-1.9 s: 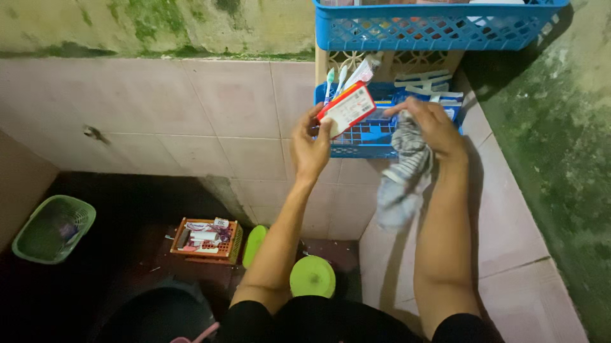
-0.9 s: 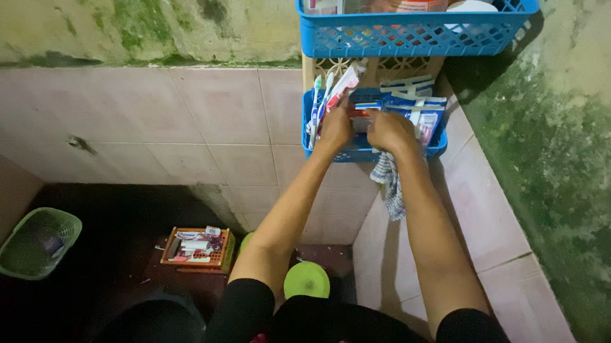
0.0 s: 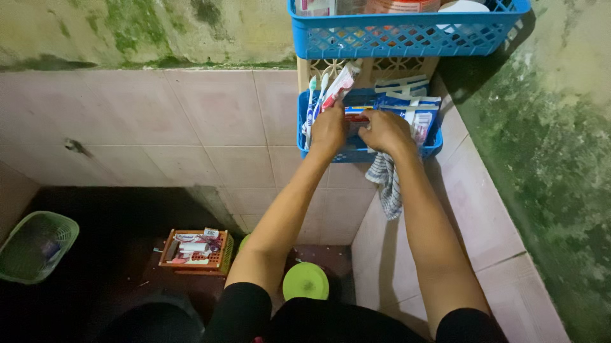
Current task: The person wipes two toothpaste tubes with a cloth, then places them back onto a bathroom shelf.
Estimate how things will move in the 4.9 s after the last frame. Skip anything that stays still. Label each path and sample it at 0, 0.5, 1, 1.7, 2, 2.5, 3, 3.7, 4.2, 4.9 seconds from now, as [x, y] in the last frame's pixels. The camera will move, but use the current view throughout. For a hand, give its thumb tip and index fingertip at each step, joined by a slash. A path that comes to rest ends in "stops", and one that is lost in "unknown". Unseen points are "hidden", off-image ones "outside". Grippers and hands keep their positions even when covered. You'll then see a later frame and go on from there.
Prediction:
striped grey cloth: [386, 182] [382, 183] [374, 182] [372, 176] [378, 170] [398, 188] [401, 192] [391, 184] [393, 182] [390, 175]
pair of blue and white toothbrushes: [313, 105] [316, 97] [318, 95] [312, 88] [341, 105] [368, 137] [370, 159] [363, 150] [361, 148] [354, 147]
left hand: [341, 116]/[337, 101] [320, 109]/[308, 100] [319, 114]/[310, 92] [324, 106]/[303, 75] [345, 99]/[339, 89] [371, 127]/[370, 127] [370, 134]/[354, 121] [369, 128]/[362, 136] [356, 124]/[351, 135] [332, 113]/[322, 98]
right hand: [362, 132]/[362, 118] [352, 131]/[357, 124] [343, 134]/[347, 127] [354, 121]/[358, 120] [366, 110]/[368, 112] [371, 139]/[370, 120] [372, 146]/[375, 139] [374, 135]/[378, 143] [373, 130]/[373, 132] [387, 115]/[382, 118]

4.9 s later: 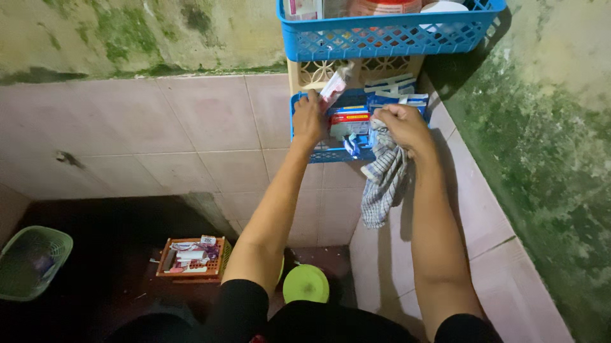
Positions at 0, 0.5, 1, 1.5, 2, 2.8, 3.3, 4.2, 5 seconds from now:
striped grey cloth: [384, 171] [383, 173] [353, 201] [333, 195] [355, 196] [388, 205] [351, 230] [359, 253] [319, 258]
white and red toothpaste tube: [329, 94] [335, 86] [312, 104] [284, 113] [265, 112] [283, 127] [290, 174] [332, 208] [252, 253]
pair of blue and white toothbrushes: [350, 144] [350, 144] hidden hidden hidden [376, 144] [382, 155] stops
left hand: [325, 113]/[315, 99] [327, 99]/[323, 89] [327, 114]/[317, 99] [311, 108]/[306, 89] [307, 105]/[298, 89] [333, 126]/[320, 107] [331, 173]/[326, 147] [344, 209]/[346, 203] [301, 230]/[298, 215]
right hand: [378, 113]/[374, 116] [384, 112]/[379, 115] [312, 165]/[319, 135] [296, 154]/[304, 149] [330, 148]/[324, 140] [375, 160]/[386, 133] [389, 187]/[384, 184] [359, 189]/[355, 177] [305, 214]/[301, 200]

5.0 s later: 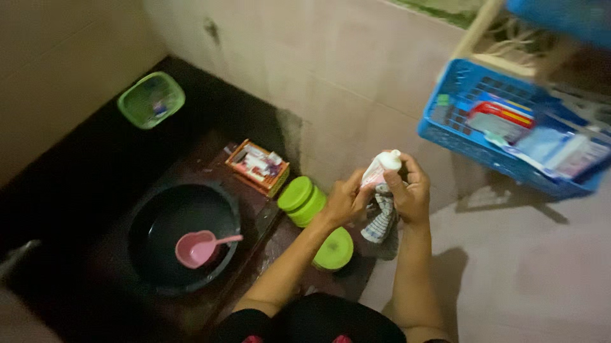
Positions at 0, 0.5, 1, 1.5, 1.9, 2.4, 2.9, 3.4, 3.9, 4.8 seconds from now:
striped grey cloth: [381, 219] [331, 225] [280, 228] [263, 218] [262, 186] [272, 171] [288, 166] [306, 183] [290, 188] [294, 194]
white and red toothpaste tube: [379, 171] [324, 181] [274, 184] [258, 174] [259, 150] [260, 124] [279, 120] [305, 128] [293, 133] [308, 143]
left hand: [371, 186]/[372, 171] [330, 193]/[324, 169] [283, 194]/[275, 174] [265, 182]/[253, 160] [267, 159]/[256, 141] [267, 132]/[254, 116] [284, 128]/[269, 107] [309, 140]/[299, 115] [296, 144]/[286, 113] [309, 152]/[310, 127]
right hand: [386, 171]/[386, 156] [328, 181]/[330, 163] [269, 188]/[271, 169] [255, 175]/[259, 157] [250, 151]/[254, 134] [292, 106]/[288, 102] [294, 105]/[296, 86] [329, 126]/[333, 104] [310, 130]/[323, 101] [327, 132]/[333, 113]

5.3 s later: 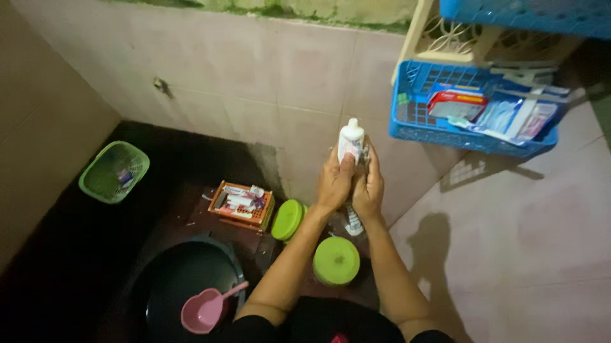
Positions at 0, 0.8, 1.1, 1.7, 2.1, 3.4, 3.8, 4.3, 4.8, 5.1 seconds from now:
striped grey cloth: [352, 212] [407, 209] [416, 218] [422, 233] [425, 235] [432, 242] [436, 241] [441, 218] [435, 217] [431, 249]
white and red toothpaste tube: [350, 147] [421, 137] [419, 133] [416, 131] [417, 135] [436, 143] [432, 143] [429, 152] [423, 144] [429, 154]
left hand: [348, 155]/[349, 141] [433, 166]/[431, 159] [430, 148]/[429, 146] [435, 150]/[431, 139] [444, 158]/[434, 141] [466, 171]/[454, 151] [453, 168]/[446, 157] [441, 182]/[442, 170] [438, 172]/[440, 160] [441, 181]/[443, 171]
right hand: [360, 165]/[367, 139] [437, 176]/[430, 170] [441, 182]/[436, 180] [429, 191]/[422, 181] [443, 195]/[430, 187] [462, 194]/[452, 201] [456, 199]/[448, 189] [455, 203]/[459, 177] [441, 207]/[453, 181] [438, 209]/[455, 183]

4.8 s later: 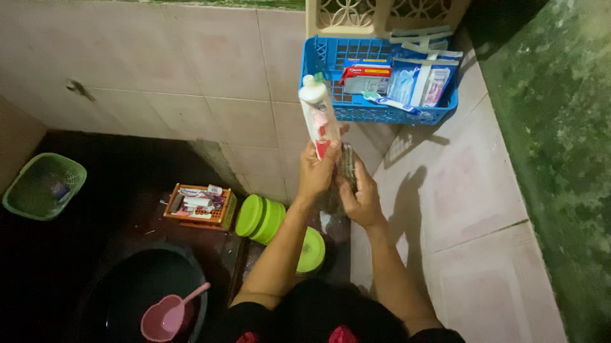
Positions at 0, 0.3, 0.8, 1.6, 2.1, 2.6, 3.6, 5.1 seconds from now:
striped grey cloth: [339, 189] [339, 219] [331, 218] [354, 227] [347, 222] [349, 191] [353, 198] [356, 161]
white and red toothpaste tube: [320, 118] [331, 127] [321, 121] [345, 129] [353, 127] [353, 127] [344, 122] [369, 130]
left hand: [337, 144]/[340, 131] [343, 152]/[348, 143] [345, 146]/[346, 141] [351, 155]/[352, 146] [344, 151]/[326, 120] [347, 152]/[343, 118] [341, 153]/[323, 122] [345, 165]/[362, 148]
right hand: [344, 178]/[352, 151] [342, 180]/[354, 152] [340, 178]/[344, 161] [343, 182]/[347, 153] [352, 174]/[351, 155] [369, 177]/[370, 151] [350, 176]/[353, 155] [362, 166]/[375, 141]

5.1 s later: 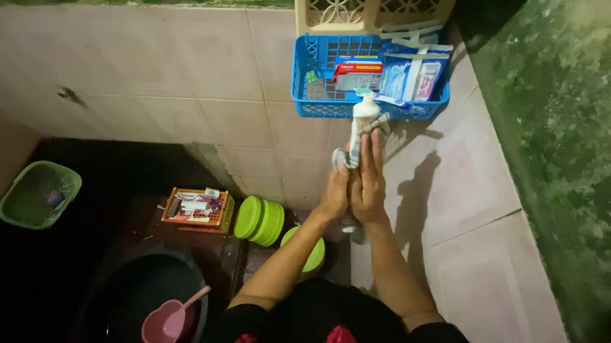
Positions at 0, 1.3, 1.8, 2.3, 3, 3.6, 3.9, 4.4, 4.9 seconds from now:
striped grey cloth: [351, 160] [350, 192] [334, 188] [328, 206] [332, 212] [348, 182] [347, 181] [364, 192] [359, 195]
white and red toothpaste tube: [363, 129] [359, 154] [316, 137] [304, 120] [272, 133] [355, 153] [359, 158] [351, 168] [344, 191]
left hand: [340, 165]/[357, 147] [347, 170]/[356, 159] [313, 149]/[323, 143] [316, 136]/[312, 126] [293, 139]/[284, 132] [347, 176]/[340, 147] [350, 183]/[344, 155] [343, 183]/[332, 152] [349, 194]/[349, 169]
right hand: [357, 165]/[368, 139] [356, 169]/[367, 155] [336, 174]/[343, 152] [328, 182]/[332, 161] [331, 183]/[331, 179] [365, 170]/[356, 152] [370, 164]/[366, 145] [401, 164]/[387, 157] [385, 163]/[376, 159]

